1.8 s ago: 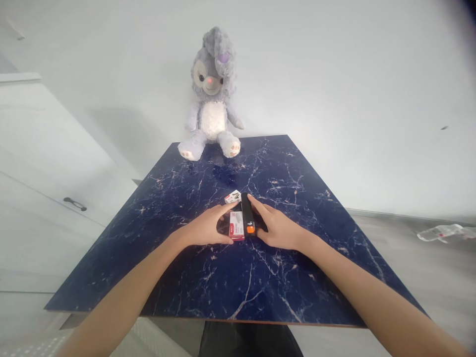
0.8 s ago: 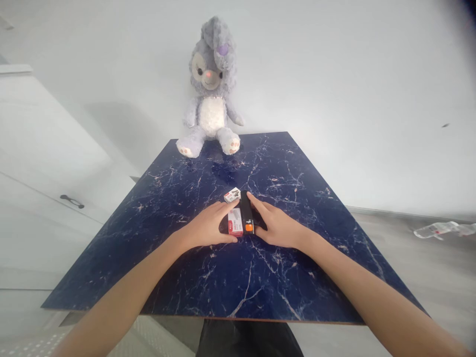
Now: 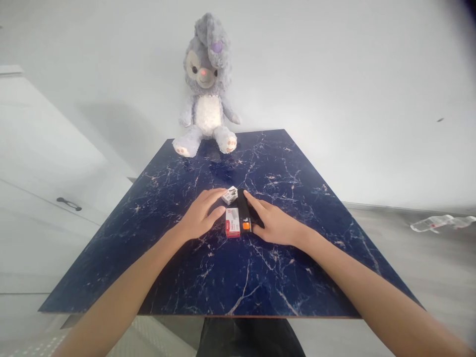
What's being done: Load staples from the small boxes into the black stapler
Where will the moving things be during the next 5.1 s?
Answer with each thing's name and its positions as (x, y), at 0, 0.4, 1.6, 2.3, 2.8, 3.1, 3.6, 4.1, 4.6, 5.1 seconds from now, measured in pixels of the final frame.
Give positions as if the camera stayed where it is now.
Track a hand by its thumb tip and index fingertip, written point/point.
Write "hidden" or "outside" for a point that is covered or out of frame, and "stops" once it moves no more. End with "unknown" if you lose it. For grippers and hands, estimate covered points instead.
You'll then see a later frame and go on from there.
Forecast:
black stapler with orange button: (244, 210) (244, 210) (245, 211) (244, 210) (271, 189) (296, 178) stops
red and white staple box: (232, 221) (232, 221) (232, 218) (232, 218) (263, 194) (289, 180) stops
red and white staple box: (233, 235) (233, 235) (233, 232) (233, 232) (264, 204) (290, 191) stops
small white box with black picture: (230, 194) (230, 198) (231, 199) (231, 199) (259, 180) (282, 169) stops
left hand: (225, 207)/(230, 191) (225, 205)/(231, 195) (227, 237)/(225, 188) (228, 241)/(233, 203) (263, 214)/(261, 190) (292, 200)/(284, 177) (218, 182)/(218, 180) (221, 185)/(221, 181) stops
right hand: (254, 226)/(245, 191) (254, 225)/(245, 191) (261, 212)/(250, 202) (255, 235)/(251, 215) (277, 210)/(276, 200) (304, 196)/(300, 188) (246, 187)/(242, 186) (227, 191)/(229, 194) stops

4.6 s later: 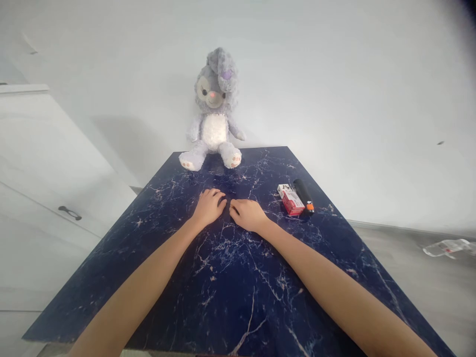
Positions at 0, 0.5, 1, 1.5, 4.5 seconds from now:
left hand: (225, 200)/(225, 196) (225, 200)/(226, 196) (225, 200)/(225, 196) (225, 201)/(229, 200) (233, 228)/(236, 228)
right hand: (232, 208)/(234, 211) (232, 208)/(233, 211) (232, 208)/(234, 211) (232, 208)/(233, 210) (307, 190)/(306, 196)

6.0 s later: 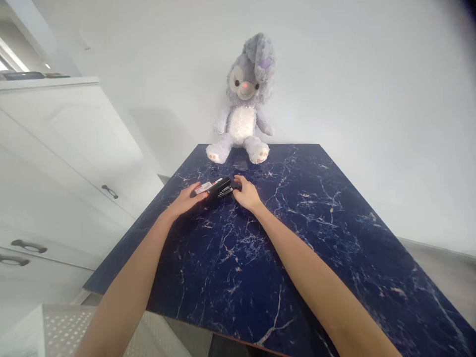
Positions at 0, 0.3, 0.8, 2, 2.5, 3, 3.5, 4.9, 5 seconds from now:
red and white staple box: (203, 187) (203, 187) (202, 187) (196, 179) (197, 178) (198, 177) (195, 176) (213, 180) (212, 178)
left hand: (205, 194)/(200, 182) (205, 194)/(200, 181) (203, 192)/(201, 187) (191, 185)/(193, 175) (193, 181)/(192, 174) (194, 181)/(193, 175) (192, 180)/(189, 175) (206, 185)/(209, 177) (207, 185)/(208, 176)
right hand: (237, 191)/(234, 176) (240, 190)/(236, 177) (239, 191)/(232, 185) (242, 181)/(240, 179) (239, 186)/(236, 184) (242, 187)/(243, 184) (250, 181)/(246, 177) (226, 169)/(227, 160) (226, 166)/(224, 163)

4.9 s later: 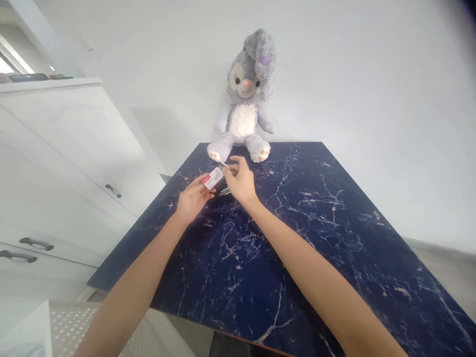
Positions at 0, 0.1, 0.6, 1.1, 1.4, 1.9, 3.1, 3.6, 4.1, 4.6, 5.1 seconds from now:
red and white staple box: (213, 178) (212, 177) (210, 177) (196, 174) (194, 188) hidden hidden hidden hidden hidden hidden
left hand: (206, 184)/(208, 175) (206, 183)/(207, 174) (209, 186)/(207, 175) (190, 176)/(191, 174) (192, 186)/(191, 187) (214, 198)/(211, 180) (202, 188)/(204, 183) (202, 189)/(198, 177) (198, 187)/(194, 189) (198, 189)/(203, 187) (200, 187)/(198, 181)
right hand: (225, 167)/(226, 158) (225, 165)/(223, 162) (219, 172)/(214, 170) (230, 178)/(228, 168) (240, 186)/(239, 179) (236, 192)/(234, 176) (235, 190)/(233, 179) (229, 195)/(229, 177) (230, 194)/(229, 179) (229, 190)/(228, 178) (232, 192)/(232, 173)

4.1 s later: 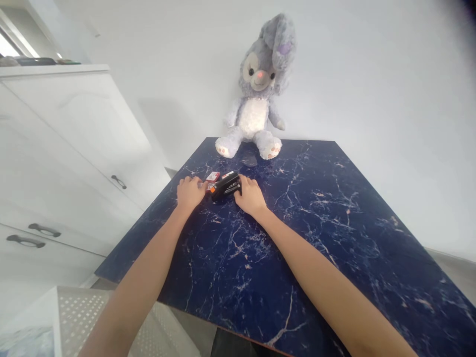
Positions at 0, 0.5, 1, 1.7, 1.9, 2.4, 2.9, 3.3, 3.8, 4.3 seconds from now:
black stapler with orange button: (225, 186) (225, 185) (224, 184) (227, 183) (227, 183) (225, 186) (228, 188) (236, 198) (290, 235) (314, 220)
red and white staple box: (213, 177) (213, 177) (213, 177) (213, 177) (213, 177) (213, 177) (218, 174) (229, 184) (263, 196) (279, 196)
small white box with black picture: (227, 175) (227, 175) (227, 175) (227, 175) hidden hidden hidden hidden (275, 201) (283, 199)
left hand: (206, 182)/(201, 183) (206, 184)/(211, 182) (208, 182)/(206, 175) (224, 193)/(221, 181) (220, 186)/(215, 176) (210, 183)/(212, 178) (220, 182)/(220, 173) (229, 196)/(235, 186) (258, 203)/(264, 198) (267, 223)/(275, 215)
right hand: (240, 190)/(238, 175) (239, 187)/(238, 174) (241, 188)/(242, 169) (240, 191)/(240, 170) (242, 187)/(242, 166) (243, 181)/(240, 165) (234, 187)/(229, 169) (242, 199)/(237, 185) (293, 235)/(296, 226) (308, 229)/(311, 223)

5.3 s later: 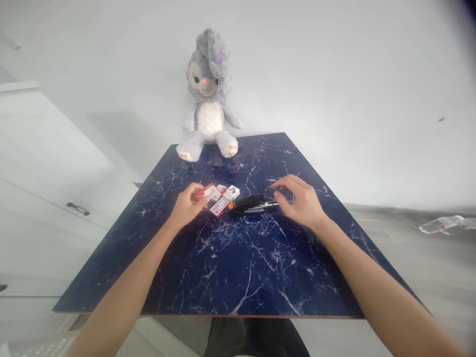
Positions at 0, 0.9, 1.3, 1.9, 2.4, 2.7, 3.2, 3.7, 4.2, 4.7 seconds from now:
red and white staple box: (205, 193) (234, 210) (229, 206) (233, 208) (227, 199) (241, 208) (232, 203) (204, 199) (202, 202) (199, 205)
silver strip of staples: hidden hidden hidden (250, 206) (266, 186) (262, 191) (255, 198) (270, 187) stops
left hand: (211, 199)/(207, 192) (228, 210)/(230, 206) (222, 205)/(223, 200) (226, 207)/(228, 202) (218, 202)/(220, 195) (228, 212)/(234, 205) (225, 207)/(227, 198) (201, 199)/(200, 200) (215, 203)/(222, 182) (219, 193)/(222, 177)
right hand: (276, 196)/(270, 187) (248, 222)/(244, 201) (251, 216)/(244, 208) (256, 212)/(254, 213) (271, 190)/(269, 192) (257, 202)/(255, 199) (258, 200)/(260, 204) (272, 186)/(272, 187) (272, 188)/(272, 185) (275, 190)/(273, 187)

